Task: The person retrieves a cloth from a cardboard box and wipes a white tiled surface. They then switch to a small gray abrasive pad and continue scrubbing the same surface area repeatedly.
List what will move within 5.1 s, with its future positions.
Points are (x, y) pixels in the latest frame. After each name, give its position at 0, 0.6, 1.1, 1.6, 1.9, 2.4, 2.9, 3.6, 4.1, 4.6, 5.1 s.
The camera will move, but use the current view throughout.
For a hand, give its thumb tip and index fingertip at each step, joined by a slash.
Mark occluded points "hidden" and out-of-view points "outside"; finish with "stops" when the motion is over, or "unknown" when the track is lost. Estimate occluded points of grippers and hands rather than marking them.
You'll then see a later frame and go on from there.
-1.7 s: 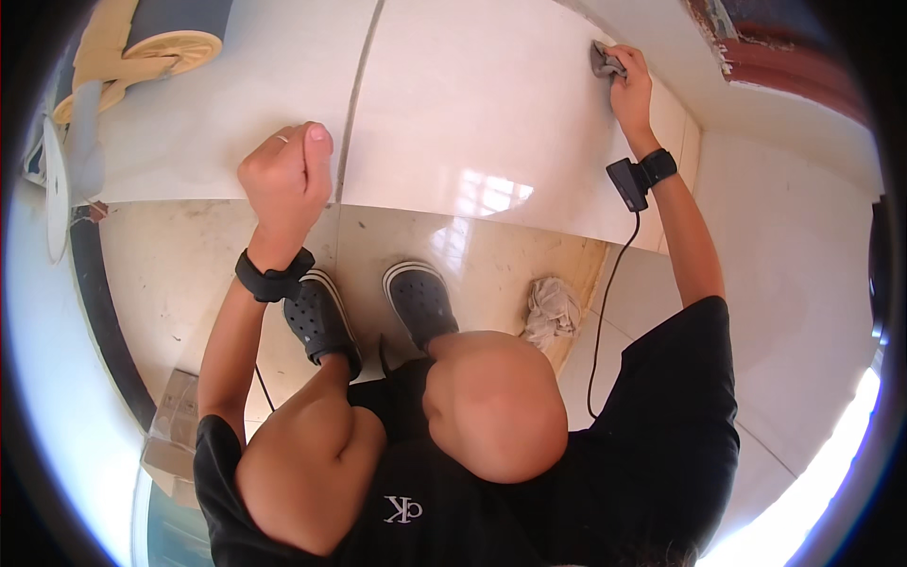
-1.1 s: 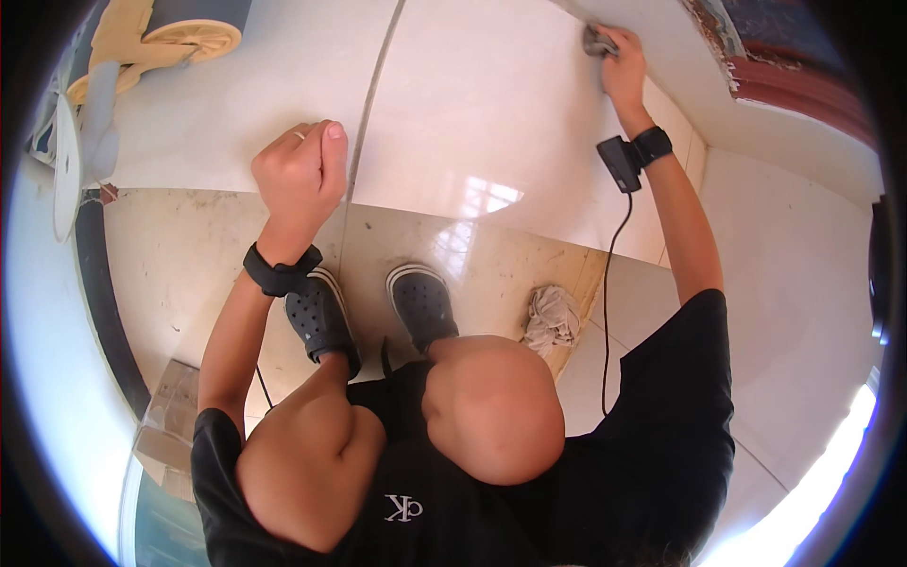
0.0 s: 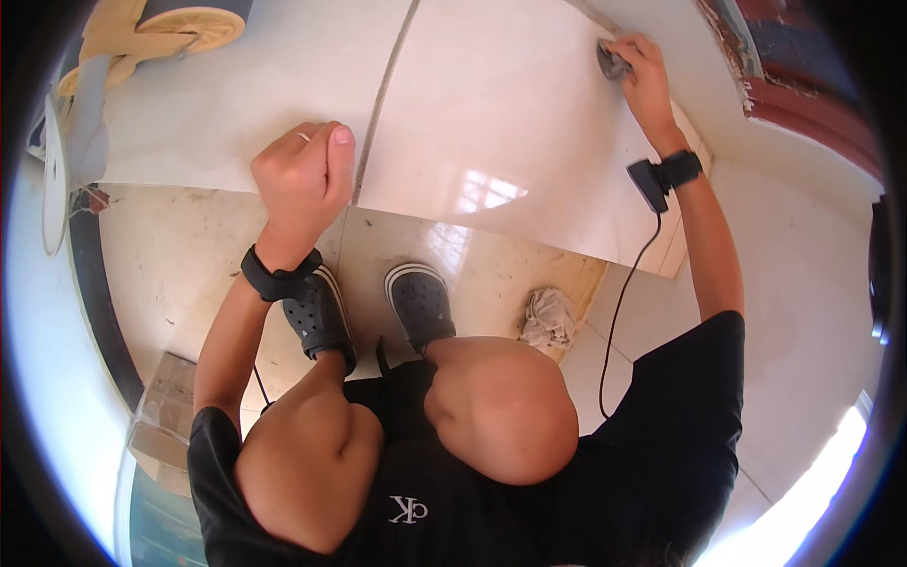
small gray abrasive pad: (611, 60) (602, 47) (578, 26) (573, 38) (601, 177) (580, 141) (563, 251) (723, 269) (695, 257) (694, 277) (684, 273)
left hand: (340, 126)/(342, 143) (320, 133)/(328, 161) (332, 140)/(331, 159) (326, 135)/(333, 163) (364, 139)/(355, 166) (384, 138)/(382, 165) (404, 152)/(397, 179) (599, 196)/(569, 214) (575, 186)/(547, 201) (571, 188)/(543, 201) (563, 174)/(534, 189)
right hand: (631, 67)/(604, 39) (624, 70)/(598, 36) (603, 51)/(577, 19) (599, 65)/(570, 35) (617, 183)/(606, 155) (605, 145)/(583, 110) (587, 254)/(561, 235) (715, 278)/(726, 259) (692, 270)/(705, 247) (685, 287)/(697, 264) (677, 287)/(688, 264)

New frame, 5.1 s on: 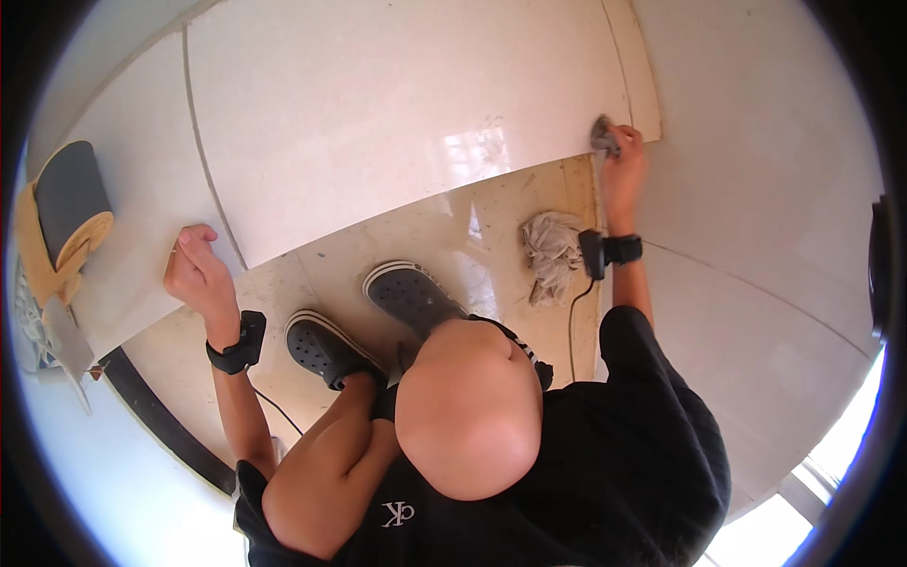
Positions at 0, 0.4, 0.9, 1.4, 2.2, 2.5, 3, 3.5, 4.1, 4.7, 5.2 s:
small gray abrasive pad: (604, 136) (623, 123) (626, 109) (614, 83) (508, 103) (568, 41) (550, 44) (548, 23) (465, 53) (474, 39) outside
left hand: (183, 228)/(209, 236) (179, 216)/(204, 226) (184, 213)/(206, 220) (177, 214)/(199, 222) (162, 226)/(184, 232) (167, 211)/(190, 217) (174, 206)/(195, 214) (178, 210)/(199, 217) (169, 206)/(190, 214) (170, 199)/(190, 207) (162, 211)/(183, 220)
right hand: (609, 158)/(599, 120) (621, 131)/(615, 97) (625, 117)/(620, 86) (621, 99)/(613, 72) (541, 118)/(519, 85) (578, 59)/(564, 29) (568, 68)/(546, 36) (561, 45)/(543, 17) (508, 57)/(472, 31) (509, 38)/(477, 14) outside

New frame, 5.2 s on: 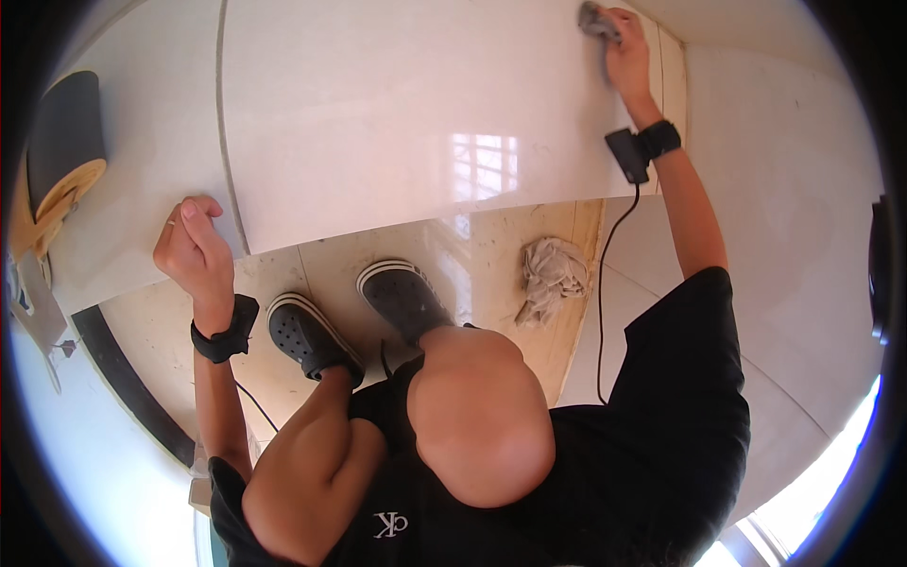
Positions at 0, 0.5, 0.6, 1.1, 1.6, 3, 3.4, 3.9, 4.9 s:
small gray abrasive pad: (597, 23) (623, 19) (571, 15) outside outside (540, 48) (574, 122) (746, 134) (704, 71)
left hand: (187, 199)/(212, 213) (173, 222)/(199, 232) (167, 229)/(193, 239) (154, 243)/(179, 253) (156, 250)/(180, 261) (161, 260)/(186, 268) (188, 249)/(214, 259) (434, 318)/(424, 326) (570, 39)/(554, 72)
right hand: (617, 49)/(598, 15) (627, 32)/(620, 2) (597, 41)/(572, 5) (568, 20)/outside (543, 14)/outside (564, 76)/(526, 38) (602, 150)/(573, 110) (746, 159)/(757, 135) (716, 97)/(709, 56)

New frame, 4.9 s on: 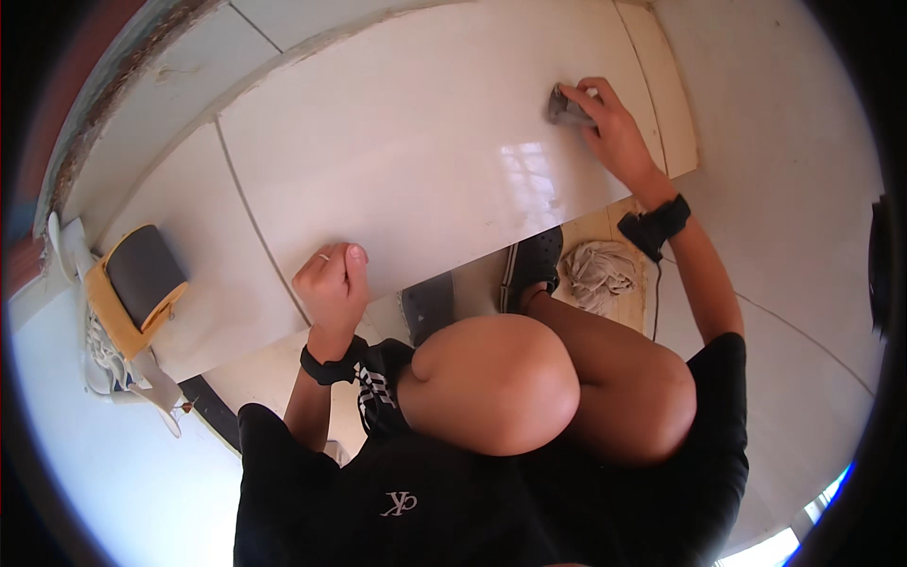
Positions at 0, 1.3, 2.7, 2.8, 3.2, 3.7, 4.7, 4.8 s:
small gray abrasive pad: (568, 108) (531, 33) (488, 15) (493, 5) outside outside outside outside
left hand: (352, 247)/(357, 264) (352, 154)/(357, 170) (345, 156)/(353, 173) (347, 155)/(355, 172) (353, 147)/(360, 162) (354, 140)/(362, 157) (359, 126)/(368, 145) (362, 126)/(370, 145)
right hand: (598, 125)/(564, 91) (559, 38)/(517, 16) (513, 20)/(484, 5) (519, 10)/outside outside outside (570, 10)/outside (572, 11)/outside

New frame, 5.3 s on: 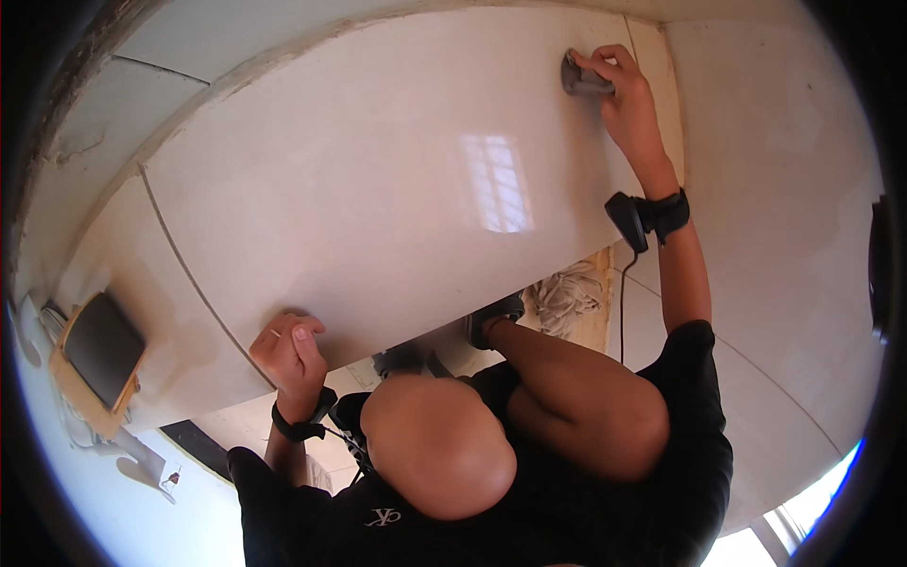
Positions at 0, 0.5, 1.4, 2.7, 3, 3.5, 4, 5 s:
small gray abrasive pad: (582, 75) (583, 47) (592, 41) (601, 43) (595, 30) (602, 48) (607, 79) (615, 66)
right hand: (611, 84)/(570, 45) (613, 72)/(578, 34) (623, 57)/(593, 26) (630, 65)/(595, 29) (622, 59)/(589, 26) (630, 65)/(598, 33) (628, 86)/(601, 57) (635, 79)/(610, 48)

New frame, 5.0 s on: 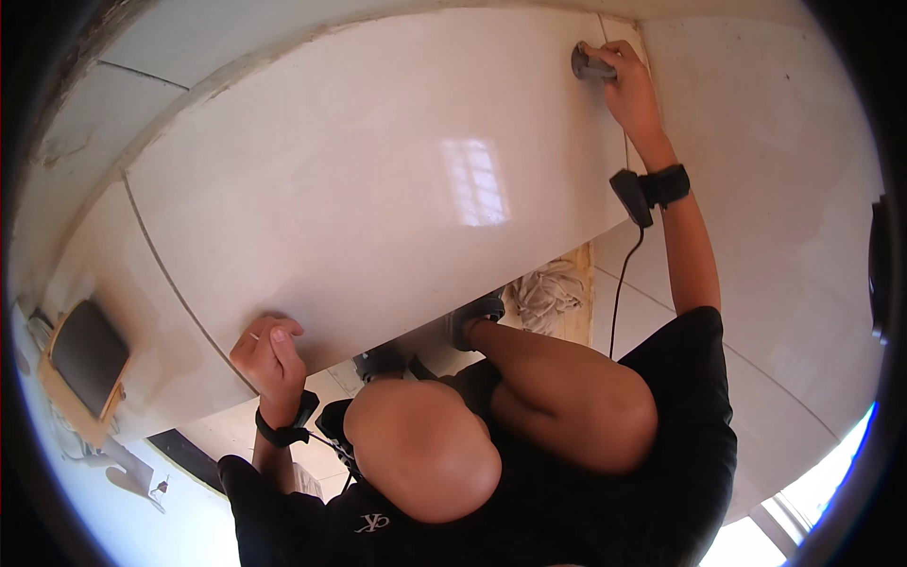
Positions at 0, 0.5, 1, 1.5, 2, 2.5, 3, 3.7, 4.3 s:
small gray abrasive pad: (591, 62) (587, 42) (613, 42) (603, 62) (606, 66) (580, 40) (623, 41) (583, 42) (582, 53)
left hand: (276, 322)/(294, 332) (274, 337)/(292, 346) (272, 338)/(290, 347) (276, 317)/(293, 329) (274, 328)/(292, 339) (267, 345)/(286, 355) (269, 358)/(287, 367) (283, 387)/(301, 393) (271, 401)/(291, 407)
right hand: (612, 74)/(586, 45) (613, 53)/(593, 24) (629, 68)/(599, 34) (624, 72)/(603, 43) (624, 77)/(600, 45) (611, 50)/(588, 21) (632, 53)/(609, 22) (606, 62)/(589, 28) (610, 81)/(594, 30)

